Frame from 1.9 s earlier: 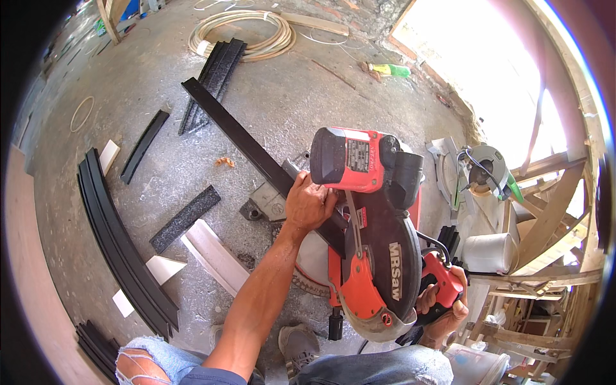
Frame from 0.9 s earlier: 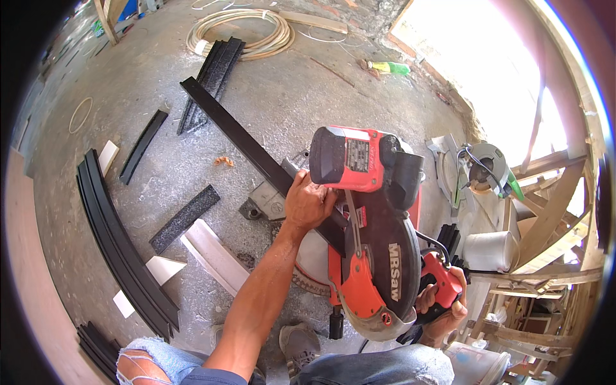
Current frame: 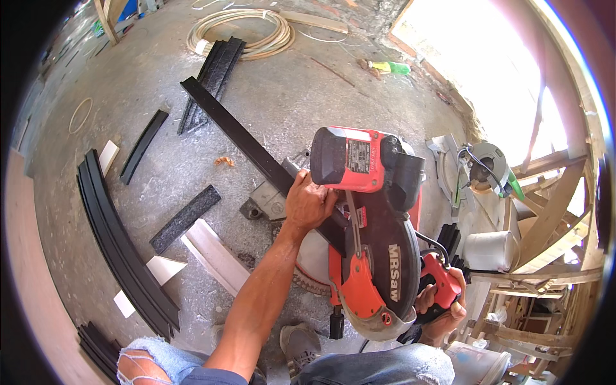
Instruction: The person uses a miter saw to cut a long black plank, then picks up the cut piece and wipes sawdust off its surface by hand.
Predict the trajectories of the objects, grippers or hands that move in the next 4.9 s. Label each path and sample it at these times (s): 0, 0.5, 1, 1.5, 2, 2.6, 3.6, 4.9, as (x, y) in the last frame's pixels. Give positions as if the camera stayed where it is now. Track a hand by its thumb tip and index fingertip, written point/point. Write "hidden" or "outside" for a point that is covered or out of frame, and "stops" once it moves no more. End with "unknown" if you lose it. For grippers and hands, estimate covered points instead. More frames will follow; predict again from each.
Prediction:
red and black miter saw: (371, 226) (371, 226) (371, 227) (369, 228) (369, 229) (370, 228) (370, 227) (355, 223)
left hand: (335, 190)/(333, 183) (334, 191)/(334, 183) (333, 190)/(329, 188) (334, 191)/(332, 183) (338, 189)/(336, 181) (334, 189)/(335, 181) (325, 187)/(320, 176) (261, 163)/(252, 150)
right hand: (461, 302)/(451, 265) (460, 302)/(452, 265) (458, 303)/(449, 266) (456, 303)/(448, 267) (453, 306)/(447, 270) (438, 303)/(449, 272) (425, 292)/(444, 270) (420, 292)/(439, 271)

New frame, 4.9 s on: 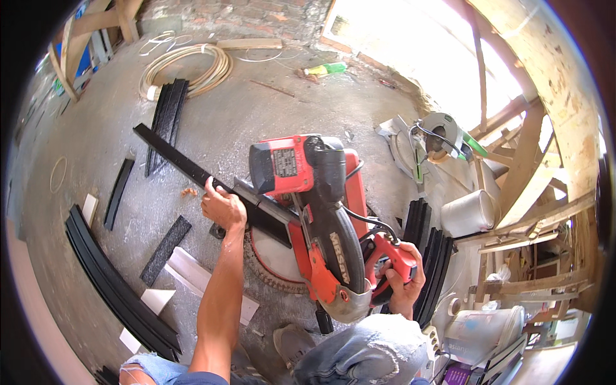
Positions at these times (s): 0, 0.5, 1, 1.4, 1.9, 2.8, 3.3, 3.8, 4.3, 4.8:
long black plank: (204, 180) (171, 167) (82, 143) (51, 179) (46, 187) (38, 193) (38, 206) (35, 205) (27, 206) (25, 203)
red and black miter saw: (318, 221) (313, 219) (313, 213) (319, 215) (340, 225) (305, 209) (295, 213) stops
left hand: (218, 188)/(208, 178) (174, 169)/(166, 159) (75, 137)/(68, 122) (46, 178)/(33, 164) (35, 178)/(22, 172) unknown
right hand: (386, 269)/(401, 244) (378, 270)/(391, 245) (372, 269)/(387, 243) (376, 263)/(391, 233) (397, 194)/(400, 169) (394, 107)/(389, 110) (460, 209)/(456, 199) (324, 261)/(329, 260) (312, 250)/(323, 249) (328, 252)/(333, 252)

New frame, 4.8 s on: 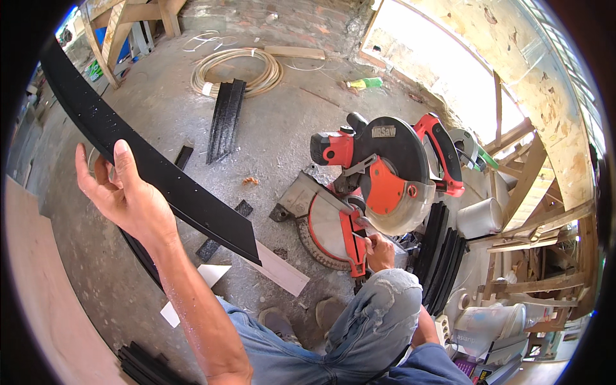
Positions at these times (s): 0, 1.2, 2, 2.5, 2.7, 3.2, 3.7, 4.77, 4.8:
long black plank: (130, 154) (147, 106) (132, 87) (160, 78) (176, 61) (168, 92) (171, 98) stops
left hand: (123, 141)/(89, 145) (161, 132)/(124, 111) (149, 122)/(106, 101) (187, 136)/(137, 112) (198, 131)/(150, 108) (184, 139)/(142, 115) stops
right hand: (369, 239)/(372, 241) (410, 257)/(412, 250) (445, 256)/(438, 235) (299, 161)/(279, 119) (252, 159)/(238, 135) (250, 155)/(242, 138) (245, 169)/(242, 145) (247, 179)/(243, 160) (249, 179)/(245, 159)

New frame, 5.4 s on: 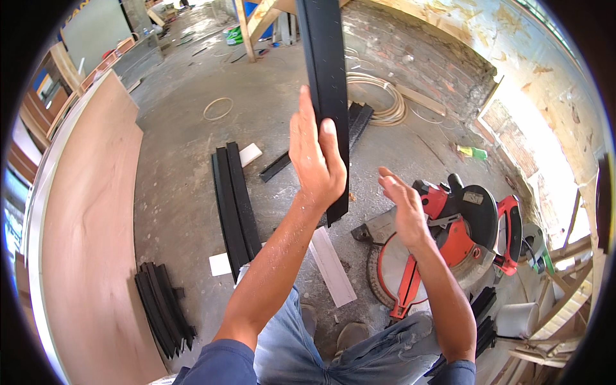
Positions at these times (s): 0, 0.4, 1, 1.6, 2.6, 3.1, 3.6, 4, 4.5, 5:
long black plank: (329, 96) (214, 152) (221, 213) (236, 210) hidden hidden hidden hidden hidden hidden
long black plank: hidden hidden hidden hidden outside outside hidden hidden (540, 170) (448, 133)
left hand: (323, 121)/(299, 91) (210, 143)/(203, 141) (230, 228)/(222, 223) (243, 151)/(244, 153) (307, 174)/(297, 183) (304, 152)/(304, 183) (300, 145)/(296, 153) (337, 99)/(342, 100) (532, 202)/(526, 132) (479, 128)/(472, 116)
right hand: (385, 180)/(378, 173) (377, 199)/(384, 177) (401, 200)/(405, 181) (539, 326)/(542, 309) outside unknown

